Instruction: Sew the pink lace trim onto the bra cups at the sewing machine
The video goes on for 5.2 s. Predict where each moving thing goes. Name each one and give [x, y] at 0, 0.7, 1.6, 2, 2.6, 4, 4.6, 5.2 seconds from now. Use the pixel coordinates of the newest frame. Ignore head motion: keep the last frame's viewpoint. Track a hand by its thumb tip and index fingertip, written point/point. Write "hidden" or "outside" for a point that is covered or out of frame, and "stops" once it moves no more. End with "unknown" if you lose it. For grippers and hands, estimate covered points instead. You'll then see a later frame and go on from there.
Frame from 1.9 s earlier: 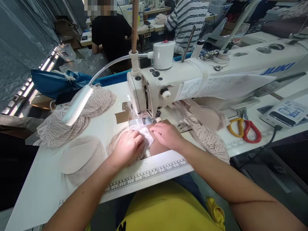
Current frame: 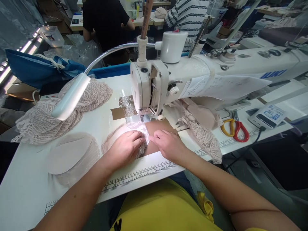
pink bra cup with lace and mesh: [127, 139] [127, 138] [124, 135] [123, 129] [120, 122] [132, 141] [132, 140] [129, 130]
left hand: [140, 144]/[147, 141] [135, 141]/[144, 133] [135, 138]/[143, 130] [133, 133]/[143, 126] [136, 130]/[143, 126] [132, 132]/[133, 134] [135, 135]/[143, 127] [136, 131]/[144, 125]
right hand: [159, 142]/[151, 141] [157, 142]/[151, 141] [157, 141]/[150, 140] [155, 136]/[150, 137] [152, 130]/[145, 127] [152, 126]/[147, 127] [150, 129]/[145, 129] [150, 128]/[144, 127]

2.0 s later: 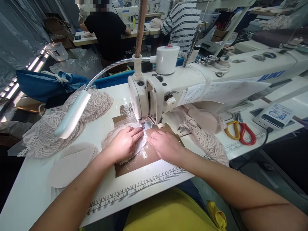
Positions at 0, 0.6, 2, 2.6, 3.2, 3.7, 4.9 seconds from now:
pink bra cup with lace and mesh: [125, 138] [121, 130] [134, 149] [134, 149] [131, 138] [129, 134] [126, 131]
left hand: [135, 141]/[144, 133] [137, 138]/[145, 133] [134, 141]/[135, 142] [137, 143]/[145, 135] [138, 139]/[145, 133] [139, 138]/[146, 133] [141, 142]/[146, 136]
right hand: [157, 143]/[152, 144] [154, 137]/[147, 134] [153, 133]/[148, 134] [151, 136]/[147, 137] stops

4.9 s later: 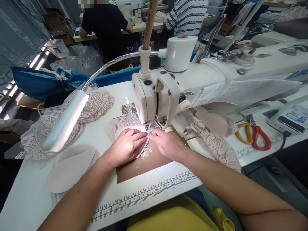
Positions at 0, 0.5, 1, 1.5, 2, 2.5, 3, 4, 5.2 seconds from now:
pink bra cup with lace and mesh: [128, 133] [126, 131] [126, 131] [125, 133] [123, 132] [123, 133] [119, 130] [110, 129] [110, 129]
pink bra cup with lace and mesh: [72, 169] [72, 169] [72, 169] [72, 169] [72, 169] [72, 169] [72, 169] [65, 193] [147, 169]
left hand: [144, 145]/[150, 139] [144, 146]/[149, 137] [145, 141]/[147, 133] [145, 146]/[148, 141] [146, 145]/[148, 138] [145, 144]/[149, 140] [140, 135]/[143, 129] [64, 172]/[52, 182] [142, 142]/[145, 138]

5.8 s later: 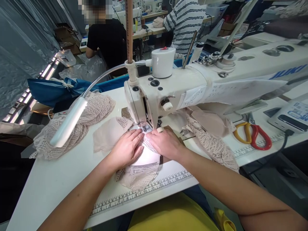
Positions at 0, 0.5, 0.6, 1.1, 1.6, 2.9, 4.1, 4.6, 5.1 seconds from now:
pink bra cup with lace and mesh: [141, 160] [137, 155] [136, 154] [137, 153] [136, 153] [133, 148] [127, 137] stops
left hand: [143, 146]/[144, 134] [137, 142]/[143, 134] [137, 143]/[144, 137] [143, 147]/[145, 144] [142, 146]/[143, 144] [139, 142]/[147, 137] [137, 141]/[141, 131] [135, 144]/[132, 150] [134, 159]/[138, 153]
right hand: [152, 138]/[151, 140] [153, 137]/[149, 137] [154, 136]/[149, 136] [154, 140]/[149, 142] [155, 139]/[149, 142] [152, 137]/[147, 137] [153, 137]/[146, 137] [153, 144]/[145, 146] [154, 143]/[145, 142]

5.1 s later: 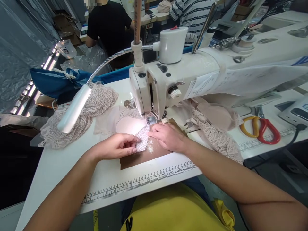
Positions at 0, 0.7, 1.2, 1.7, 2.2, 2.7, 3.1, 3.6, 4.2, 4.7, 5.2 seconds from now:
pink bra cup with lace and mesh: [132, 130] [132, 129] [132, 128] [131, 126] [130, 126] [130, 125] [129, 125] [130, 125] [130, 124] [129, 123] [128, 121]
left hand: [138, 149]/[141, 144] [144, 143]/[149, 132] [145, 140]/[149, 129] [144, 140]/[149, 128] [144, 140]/[149, 130] [144, 142]/[151, 135] [144, 142]/[151, 136] [145, 142]/[151, 135] [144, 136]/[149, 128] [144, 135]/[149, 129] [141, 131]/[147, 125]
right hand: [157, 135]/[148, 134] [160, 134]/[152, 133] [159, 133]/[150, 132] [158, 135]/[149, 135] [158, 134]/[150, 134] [157, 136]/[151, 137] [157, 136]/[151, 137] [155, 137]/[153, 138] [156, 137]/[154, 138] [157, 134]/[153, 134] [157, 130]/[150, 128]

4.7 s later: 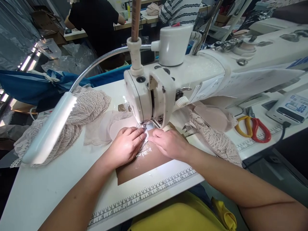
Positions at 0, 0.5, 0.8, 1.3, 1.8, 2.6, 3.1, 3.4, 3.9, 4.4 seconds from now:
pink bra cup with lace and mesh: [125, 130] [123, 128] [121, 127] [129, 142] [129, 140] [127, 135] [125, 133] [122, 131] [113, 130] [116, 129]
left hand: [142, 143]/[147, 135] [138, 138]/[145, 130] [139, 137]/[141, 128] [145, 149]/[144, 142] [147, 148]/[149, 137] [146, 145]/[147, 134] [145, 144]/[146, 133] [141, 138]/[144, 129] [137, 136]/[138, 126] [131, 133]/[130, 125]
right hand: [156, 140]/[151, 141] [155, 136]/[147, 134] [155, 136]/[147, 135] [157, 135]/[150, 134] [157, 136]/[150, 137] [152, 146]/[152, 147] [153, 144]/[152, 144] [151, 141]/[148, 139] [149, 143]/[145, 136] [185, 141]/[183, 137]

